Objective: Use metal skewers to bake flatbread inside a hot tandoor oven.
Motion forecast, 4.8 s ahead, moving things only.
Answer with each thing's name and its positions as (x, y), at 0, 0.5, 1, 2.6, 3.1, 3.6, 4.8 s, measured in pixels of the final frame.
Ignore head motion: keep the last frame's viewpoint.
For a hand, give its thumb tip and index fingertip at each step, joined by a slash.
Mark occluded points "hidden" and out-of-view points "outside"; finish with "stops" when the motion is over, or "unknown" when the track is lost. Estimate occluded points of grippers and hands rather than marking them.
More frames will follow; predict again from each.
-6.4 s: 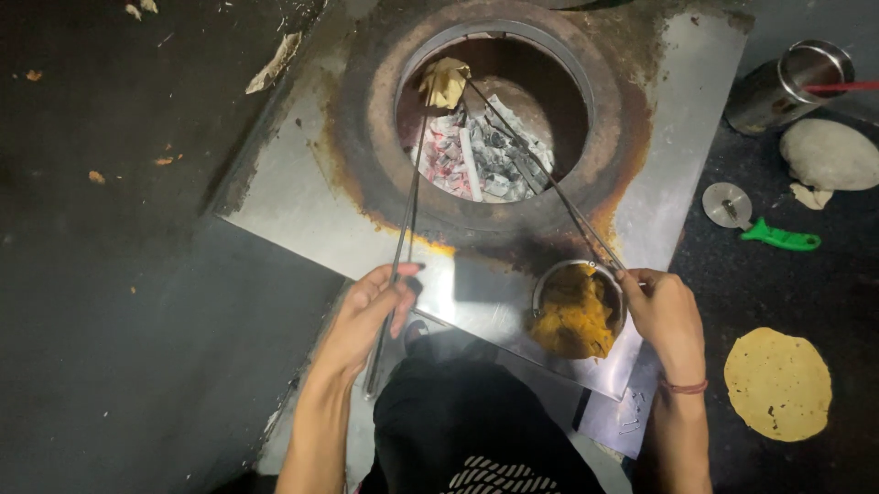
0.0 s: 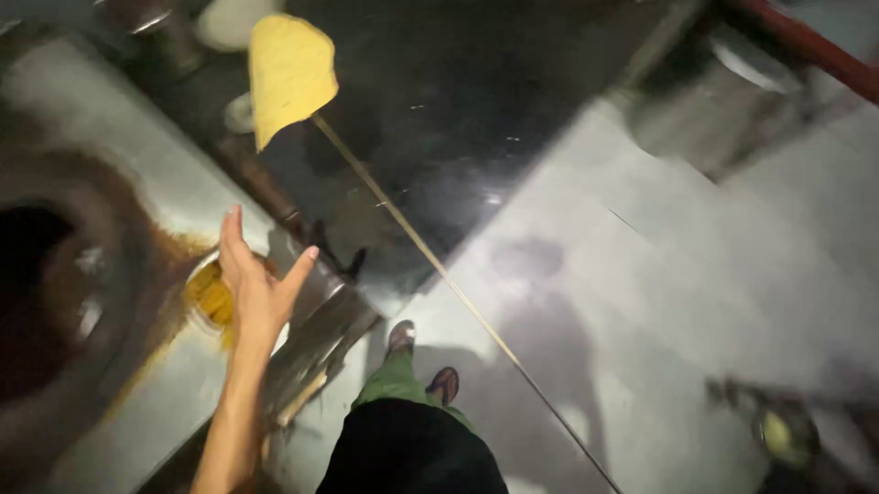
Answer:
long metal hooked skewer: hidden hidden (248, 266) outside outside outside outside
left hand: (314, 254)/(232, 210) outside outside unknown

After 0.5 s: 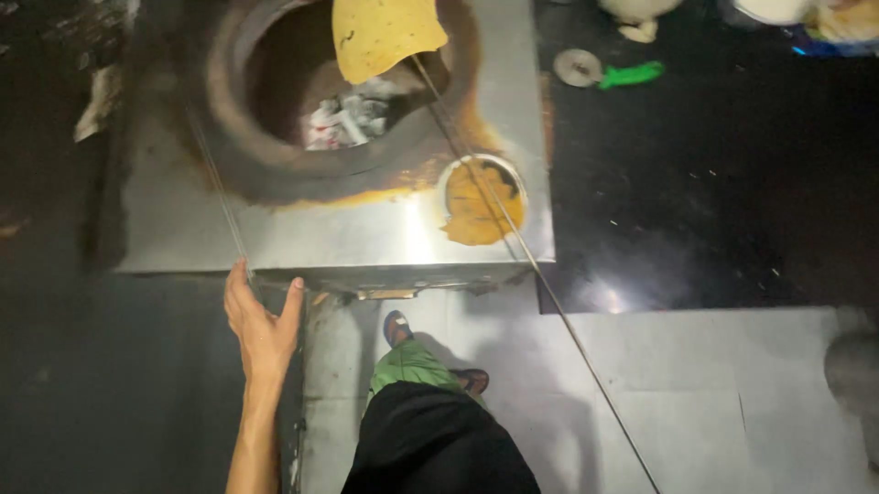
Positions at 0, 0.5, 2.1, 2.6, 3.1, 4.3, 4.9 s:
round yellow flatbread: hidden (295, 68) (229, 56) (209, 42) hidden (214, 45) (223, 44)
long metal scraper skewer: (213, 176) (207, 203) hidden (222, 222) (234, 220) (271, 197) (286, 184)
long metal hooked skewer: hidden (490, 214) (407, 51) (388, 38) (386, 44) (374, 42) (380, 52)
left hand: (299, 286)/(239, 262) (262, 281)/(265, 285) unknown

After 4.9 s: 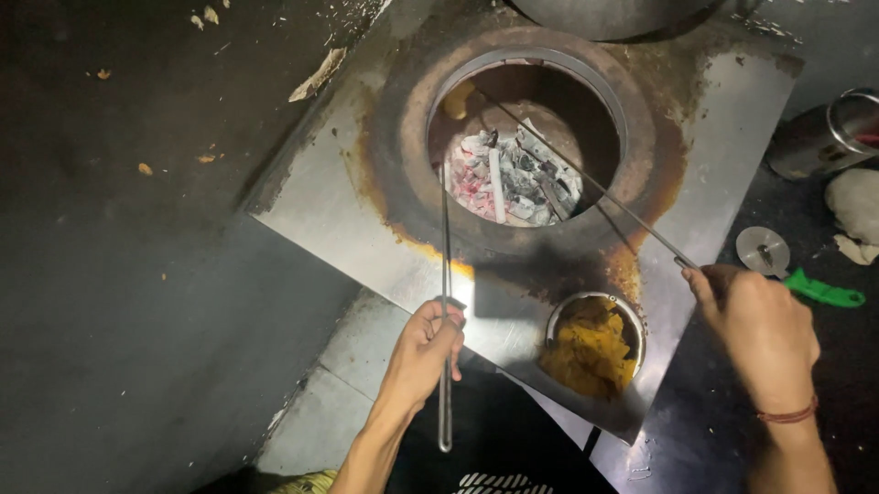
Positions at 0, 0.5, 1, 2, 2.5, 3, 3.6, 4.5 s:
round yellow flatbread: (459, 99) (460, 98) (467, 101) (486, 95) (491, 99) (492, 93) (491, 91) (485, 100)
long metal scraper skewer: (445, 281) (444, 291) (440, 293) (450, 275) (453, 267) (448, 260) (451, 254) (453, 241)
long metal hooked skewer: (593, 184) (589, 194) (595, 194) (594, 205) (601, 211) (606, 207) (603, 210) (593, 192)
left hand: (459, 317)/(463, 318) (456, 327)/(457, 325) (450, 333)/(455, 332) (457, 311)/(462, 308) (455, 314)/(463, 308) (448, 310)/(456, 306) (456, 292)/(461, 290) (451, 296)/(460, 291)
right hand: (689, 280)/(704, 281) (678, 294)/(692, 296) (679, 292)/(694, 295) (671, 312)/(683, 315) (669, 314)/(678, 321) (669, 305)/(679, 311) (666, 306)/(676, 313) (655, 278)/(666, 286)

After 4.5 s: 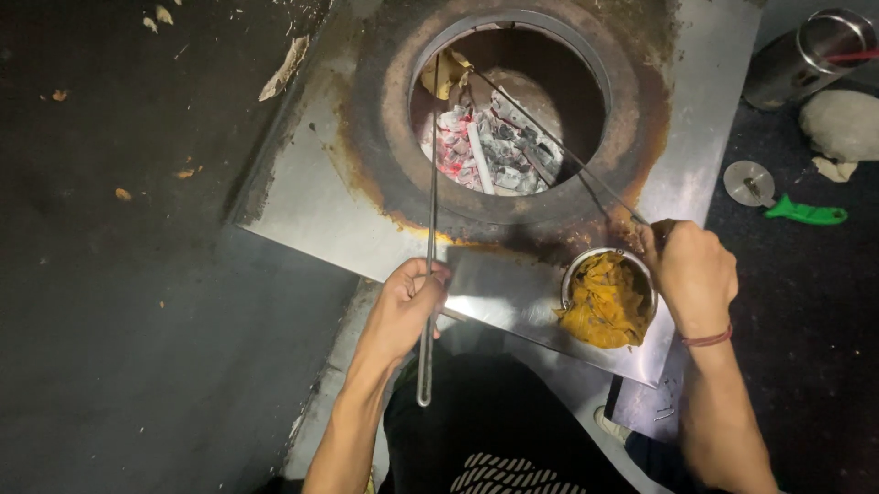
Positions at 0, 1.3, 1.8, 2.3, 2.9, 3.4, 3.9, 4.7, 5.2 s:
round yellow flatbread: (444, 74) (450, 71) (452, 74) (451, 71) (452, 72) (451, 73) (450, 72) (494, 70) (641, 216)
long metal scraper skewer: (433, 226) (432, 225) (433, 226) (434, 222) (435, 221) (434, 224) (426, 266) (326, 250) (295, 177)
long metal hooked skewer: (569, 152) (579, 153) (579, 155) (579, 154) (578, 153) (576, 152) (578, 156) (609, 339) (676, 476)
left hand: (439, 282)/(448, 275) (435, 283)/(444, 278) (436, 283)/(445, 276) (438, 279)/(447, 273) (438, 277)/(448, 272) (440, 280)/(448, 274) (438, 309)/(442, 305) (211, 424)/(220, 409) (233, 336)/(241, 328)
right hand: (642, 231)/(654, 237) (650, 230)/(662, 234) (652, 230)/(661, 234) (651, 231)/(661, 235) (651, 230)/(662, 234) (652, 228)/(663, 232) (656, 233)/(667, 236) outside unknown

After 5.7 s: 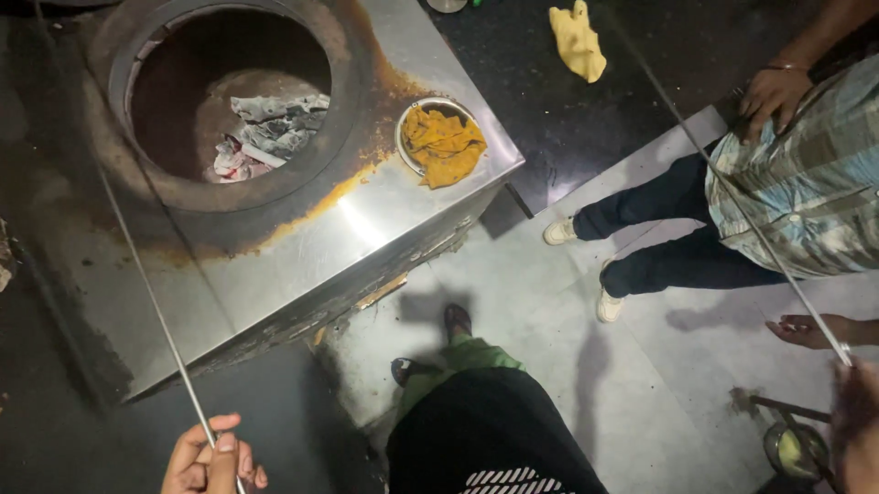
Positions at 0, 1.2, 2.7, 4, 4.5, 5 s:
long metal scraper skewer: (137, 261) (183, 305) (59, 184) (68, 159) stops
long metal hooked skewer: (735, 199) (196, 305) (67, 186) (72, 156) stops
left hand: (228, 435)/(232, 423) (287, 377)/(278, 359) (195, 275)/(168, 269) (193, 223)/(191, 216) (195, 228)/(191, 219) (188, 227)/(181, 217)
right hand: (853, 383)/(830, 370) (325, 351)/(312, 346) (431, 153)/(432, 124) unknown

